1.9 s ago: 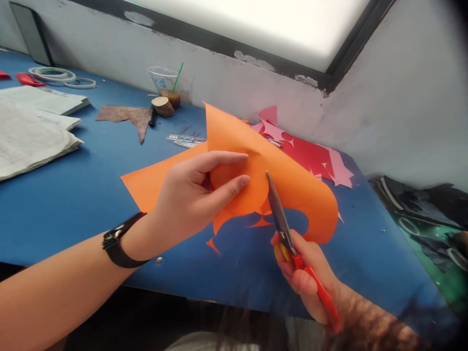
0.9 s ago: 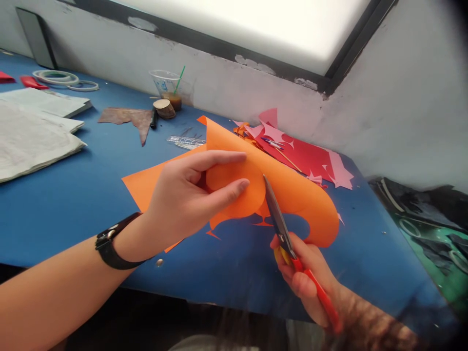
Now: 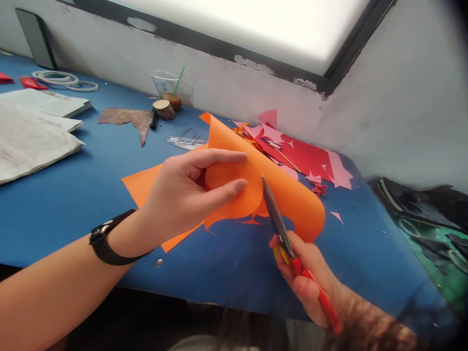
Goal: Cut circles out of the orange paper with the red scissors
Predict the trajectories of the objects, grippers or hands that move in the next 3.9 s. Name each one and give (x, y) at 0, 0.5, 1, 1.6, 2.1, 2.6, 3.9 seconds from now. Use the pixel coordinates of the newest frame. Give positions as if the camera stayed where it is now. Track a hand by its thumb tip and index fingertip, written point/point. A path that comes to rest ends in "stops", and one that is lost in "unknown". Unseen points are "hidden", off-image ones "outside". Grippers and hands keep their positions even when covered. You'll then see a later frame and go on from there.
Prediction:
right hand: (296, 281)/(270, 252) (295, 286)/(267, 251) (281, 287)/(265, 251) (272, 276)/(268, 252) (283, 280)/(267, 250) (294, 292)/(268, 255) (272, 279)/(265, 256)

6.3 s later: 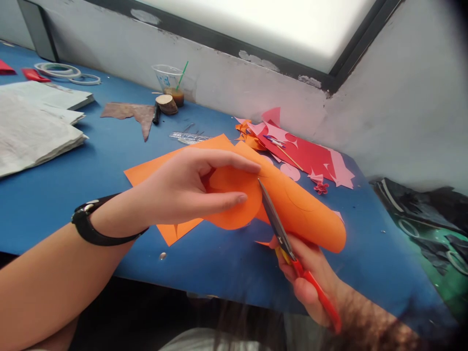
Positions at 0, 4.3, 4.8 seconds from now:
orange paper sheet with cutouts: (269, 192) (270, 181) (269, 182)
left hand: (246, 196)/(262, 175) (239, 207)/(269, 180) (240, 207)/(265, 176)

